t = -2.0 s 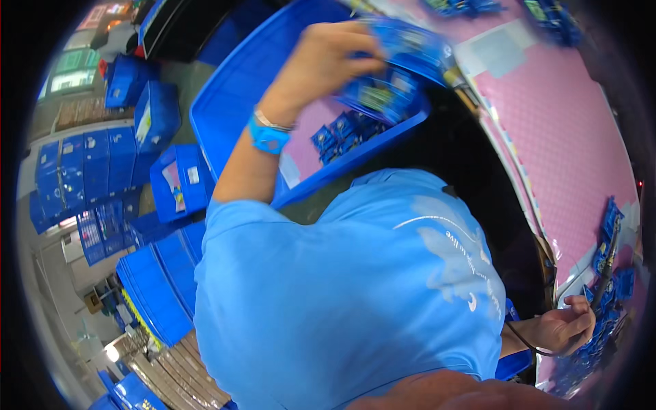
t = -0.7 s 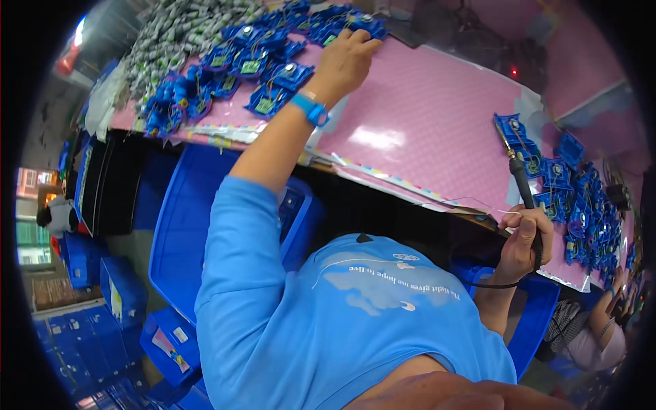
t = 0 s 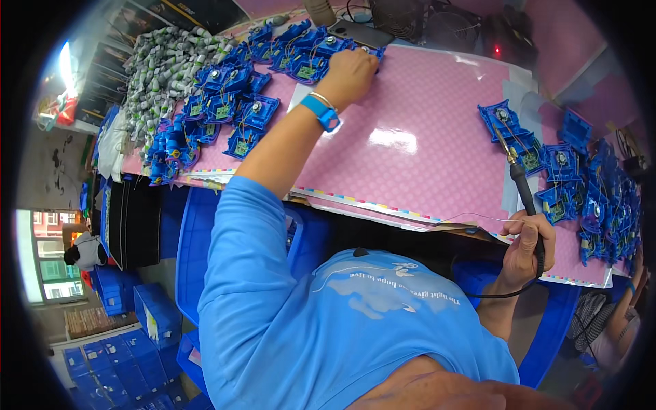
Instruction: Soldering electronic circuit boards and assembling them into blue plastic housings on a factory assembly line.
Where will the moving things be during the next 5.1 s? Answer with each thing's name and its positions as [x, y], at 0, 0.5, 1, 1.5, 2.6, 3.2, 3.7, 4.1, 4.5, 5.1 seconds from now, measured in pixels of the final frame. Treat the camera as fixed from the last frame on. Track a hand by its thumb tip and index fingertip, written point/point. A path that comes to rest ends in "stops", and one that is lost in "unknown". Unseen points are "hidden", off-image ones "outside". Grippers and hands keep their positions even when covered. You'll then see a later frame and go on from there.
black soldering iron: [519, 175] [510, 173] [494, 158] [478, 165] [507, 185] [505, 187] [515, 193] [496, 181] [471, 166] [439, 175]
thin solder wire: [482, 216] [472, 214] [460, 213] [448, 211] [464, 225] [469, 226] [457, 224] [448, 222] [420, 216] [391, 225]
blue housing with circuit board: [369, 54] [363, 74] [241, 238] [268, 220] hidden hidden hidden hidden hidden hidden
blue housing with circuit board: [251, 125] [251, 125] [251, 125] [251, 125] [294, 107] [287, 112] [307, 122] [307, 122] [229, 236] [264, 251]
left hand: [369, 68]/[369, 67] [349, 72]/[354, 64] [236, 242]/[234, 237] [265, 220]/[267, 224] [292, 98]/[292, 86] [279, 92]/[283, 89] [297, 109]/[302, 99] [296, 117]/[302, 108] [226, 243]/[225, 238] [252, 244]/[247, 242]
right hand: [532, 226]/[524, 221] [526, 223]/[518, 220] [526, 209]/[515, 207] [508, 214]/[501, 213] [525, 241]/[517, 237] [520, 241]/[512, 236] [529, 248]/[520, 241] [521, 239]/[511, 232] [501, 212]/[497, 211] [462, 233]/[459, 228]

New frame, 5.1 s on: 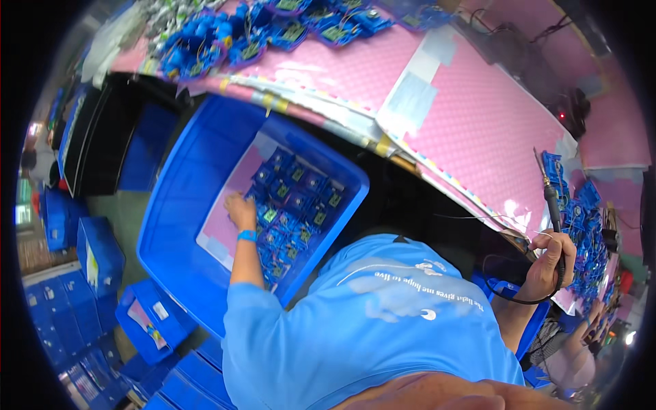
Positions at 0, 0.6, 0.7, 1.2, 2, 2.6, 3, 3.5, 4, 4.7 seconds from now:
black soldering iron: [550, 197] [563, 200] [562, 201] [560, 201] [562, 204] [549, 168] [561, 204] [557, 194] [559, 196] [539, 175]
thin solder wire: [492, 218] [531, 221] [531, 221] [531, 222] [521, 218] [484, 201] [497, 214] [500, 217] [508, 215] [482, 207]
blue housing with circuit board: [348, 26] [359, 30] [369, 36] [454, 57] [441, 78] [222, 237] [230, 234] hidden hidden hidden
blue housing with circuit board: hidden outside outside outside outside [294, 4] [292, 8] [290, 13] outside [256, 157]
left hand: [250, 193]/[244, 190] [353, 17]/[366, 11] [361, 27]/[372, 20] [447, 47]/[456, 48] [441, 73]/[436, 70] [218, 240]/[217, 239] [230, 239]/[230, 238] [332, 11]/outside outside [247, 165]/[249, 160]
right hand: [556, 241]/[552, 237] [565, 239]/[558, 237] [564, 238]/[557, 236] [561, 235]/[555, 233] [567, 234]/[560, 229] [568, 210]/[560, 211] [569, 235]/[560, 234] [563, 242]/[557, 237] [564, 236]/[557, 232] [554, 216]/[548, 212]

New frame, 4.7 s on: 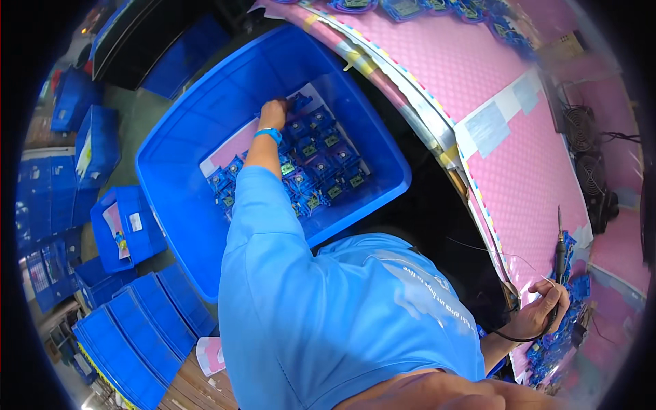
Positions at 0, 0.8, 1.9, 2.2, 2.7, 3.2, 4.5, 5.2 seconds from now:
black soldering iron: [561, 251] [561, 265] [558, 266] [559, 266] [563, 252] [557, 254] [552, 251] [554, 248]
thin solder wire: [502, 253] [516, 265] [525, 273] [520, 267] [507, 253] [498, 255] [491, 252] [489, 246]
blue housing with circuit board: hidden outside [504, 134] [493, 121] [296, 112] [257, 126] hidden hidden
blue housing with circuit board: hidden [465, 3] [490, 80] [482, 85] [438, 115] [335, 184] [340, 188] [334, 194]
left hand: [285, 110]/[290, 106] outside [497, 136]/[504, 128] [501, 157]/[506, 151] [281, 132]/[290, 114] [251, 132]/[255, 127] [334, 202]/[341, 177] [331, 191]/[329, 186]
right hand: [557, 291]/[553, 285] [551, 303]/[546, 299] [548, 300]/[542, 296] [553, 302]/[547, 295] [560, 294]/[554, 286] [555, 298]/[548, 291] [552, 291]/[545, 286] [552, 285]/[542, 281]

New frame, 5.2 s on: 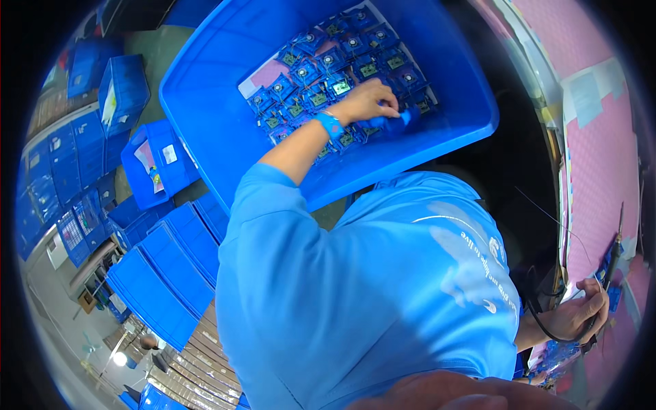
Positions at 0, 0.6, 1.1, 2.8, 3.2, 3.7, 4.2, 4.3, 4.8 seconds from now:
black soldering iron: [614, 256] [612, 253] [617, 254] hidden hidden [623, 259] [602, 300] [600, 302] [611, 289]
thin solder wire: [559, 223] [553, 221] [561, 224] hidden hidden hidden hidden [572, 304] [608, 277]
blue housing with circuit board: [395, 121] [245, 87] [257, 78] hidden hidden hidden hidden hidden hidden
left hand: [394, 117]/[391, 111] [253, 83]/[256, 80] [265, 57]/[264, 54] [199, 215]/[184, 219] [258, 251]/[255, 265] [279, 211]/[275, 216] [194, 162]/[183, 151] [414, 191]/[445, 158] [593, 288]/[585, 288]
right hand: [602, 295]/[594, 285] [603, 294]/[595, 284] [604, 293]/[595, 286] [618, 268]/[613, 247] [635, 270]/[629, 247] unknown

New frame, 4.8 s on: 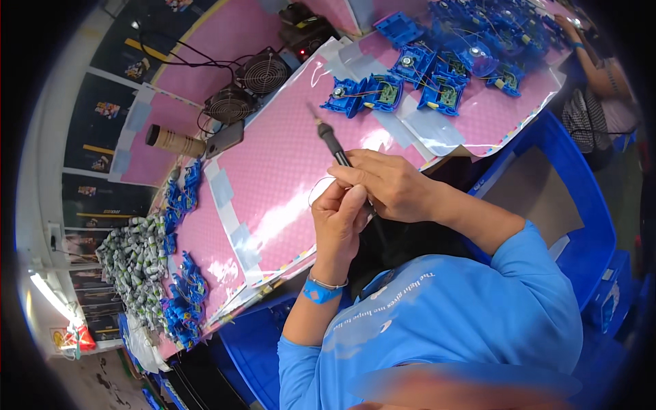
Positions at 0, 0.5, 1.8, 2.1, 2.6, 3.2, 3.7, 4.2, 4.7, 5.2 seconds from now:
black soldering iron: [332, 143] [269, 194] [261, 182] [240, 204] [237, 209] [242, 205] [243, 218] [233, 212] [234, 213] [230, 224]
thin solder wire: [316, 187] hidden hidden hidden hidden hidden hidden [238, 240] hidden hidden
blue housing with circuit board: [364, 95] [347, 98] [285, 204] stops
bunch of wired blue housings: [425, 67] [425, 67] [383, 104] [328, 149] [320, 151] [320, 151] [320, 151] [320, 151] [320, 151] [293, 148]
bunch of wired blue housings: [490, 59] [490, 59] [490, 59] [490, 59] [490, 59] [478, 60] [459, 88] [445, 112] [441, 115] [388, 92]
left hand: [348, 183]/[363, 184] [301, 218]/[304, 214] [286, 200]/[285, 186] [265, 216]/[262, 202] [262, 220]/[265, 206] [270, 215]/[272, 203] [269, 221]/[268, 211] [259, 224]/[263, 207] [259, 223]/[266, 213] [254, 228]/[255, 210]
right hand: [354, 193]/[335, 170] [359, 113]/[347, 95] [374, 53]/[387, 64] [304, 111]/[313, 110] outside [528, 20]/[524, 14] [518, 32]/[511, 26] [478, 41]/[480, 36] [500, 95]/[503, 78] [417, 71]/[436, 60]

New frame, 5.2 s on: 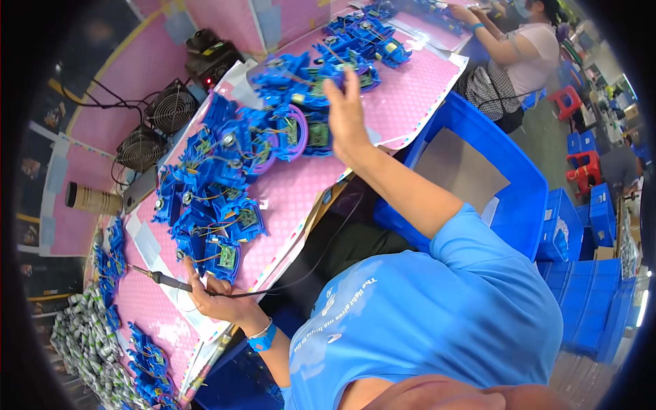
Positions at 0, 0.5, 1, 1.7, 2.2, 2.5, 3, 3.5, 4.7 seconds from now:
black soldering iron: [166, 280] [156, 285] [151, 258] [154, 258] [236, 220] [210, 219] [219, 197] [237, 221] [207, 242]
thin solder wire: hidden hidden hidden hidden hidden [200, 285] [225, 292] [213, 293] [234, 273]
blue housing with circuit board: [209, 252] [209, 252] [209, 252] [209, 252] [209, 252] [209, 252] [226, 277] [232, 269] [222, 278]
bunch of wired blue housings: [297, 108] [274, 115] stops
bunch of wired blue housings: [364, 41] [364, 41] [353, 56] [340, 81] [335, 86] stops
left hand: [191, 279]/[187, 259] [187, 284]/[183, 265] [175, 267]/[177, 260] [176, 267]/[179, 261] [269, 273]/[270, 265] [209, 286]/[200, 284] [227, 292]/[217, 287] [228, 283]/[215, 275] [239, 287]/[231, 282]
right hand: [327, 79]/[343, 67] [395, 9]/[394, 1] [361, 24]/[352, 22] [353, 26]/[354, 24] [267, 259]/[231, 271] [240, 246]/[225, 245] [244, 227]/[231, 227] [267, 248]/[256, 245] [238, 253]/[228, 262]

